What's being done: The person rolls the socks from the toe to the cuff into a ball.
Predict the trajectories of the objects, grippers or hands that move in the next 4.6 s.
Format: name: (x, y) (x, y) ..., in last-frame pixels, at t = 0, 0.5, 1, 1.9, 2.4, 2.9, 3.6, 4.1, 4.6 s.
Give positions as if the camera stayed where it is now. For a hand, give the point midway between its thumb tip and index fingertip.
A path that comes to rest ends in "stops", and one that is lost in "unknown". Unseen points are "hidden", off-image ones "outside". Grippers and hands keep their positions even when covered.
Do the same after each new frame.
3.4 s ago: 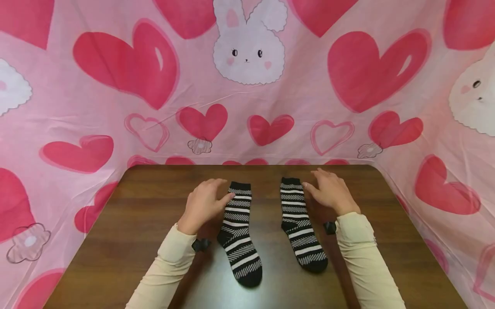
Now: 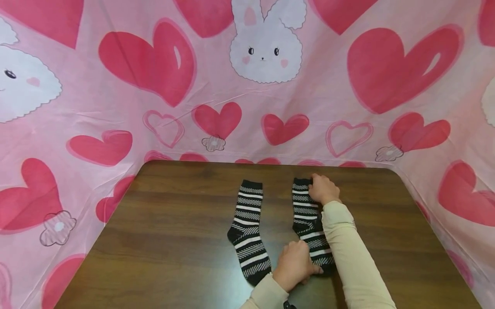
black and white striped sock: (309, 227) (308, 225) (308, 225) (295, 219) (279, 217) (270, 218) (259, 220) (251, 220) (247, 221)
left hand: (318, 273) (314, 261) (313, 260) (299, 250) (279, 250) (270, 250) (258, 254) (250, 256) (246, 257)
right hand: (312, 182) (312, 183) (314, 182) (309, 172) (292, 171) (282, 171) (271, 170) (265, 172) (259, 172)

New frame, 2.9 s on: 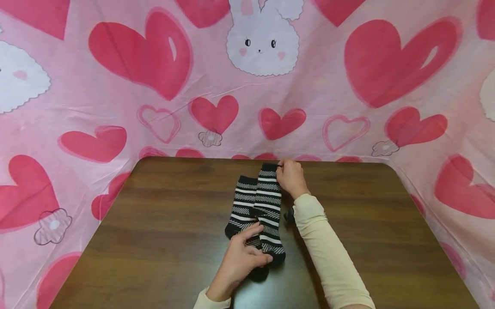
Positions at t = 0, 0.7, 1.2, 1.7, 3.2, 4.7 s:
black and white striped sock: (268, 214) (256, 215) (249, 216) (244, 217) (245, 223) (244, 224)
left hand: (268, 246) (255, 250) (248, 252) (244, 253) (246, 256) (244, 260)
right hand: (280, 167) (268, 166) (262, 167) (256, 168) (254, 174) (254, 178)

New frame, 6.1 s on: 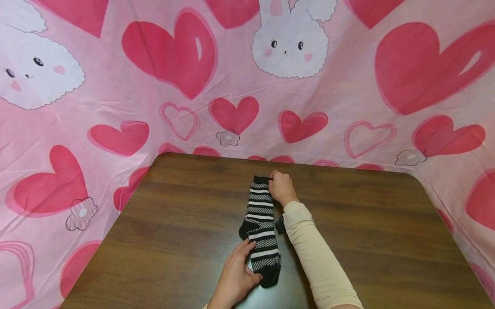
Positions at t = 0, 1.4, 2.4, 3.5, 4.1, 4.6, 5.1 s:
left hand: (258, 263) (255, 256) (254, 251) (255, 249) (257, 252) (261, 256) (261, 260)
right hand: (270, 180) (272, 189) (270, 195) (270, 205) (272, 215) (273, 225) (274, 238)

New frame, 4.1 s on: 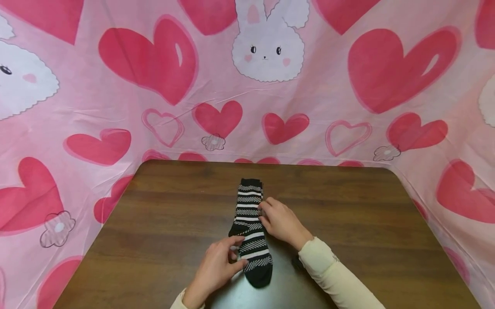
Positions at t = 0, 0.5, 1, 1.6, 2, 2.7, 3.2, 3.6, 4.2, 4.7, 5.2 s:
left hand: (246, 253) (250, 257) (250, 261) (252, 268) (255, 279) (256, 286) (254, 289) (253, 289) (254, 288) (254, 283) (254, 281)
right hand: (259, 216) (261, 226) (262, 239) (262, 250) (263, 256) (264, 263) (266, 267) (267, 273) (269, 278) stops

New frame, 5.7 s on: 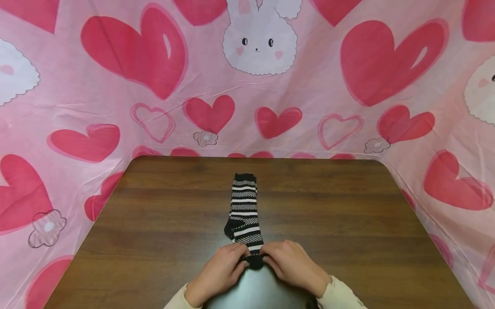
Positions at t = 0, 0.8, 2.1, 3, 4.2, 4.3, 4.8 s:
left hand: (248, 265) (243, 253) (248, 258) (245, 258) stops
right hand: (262, 262) (259, 248) (259, 252) stops

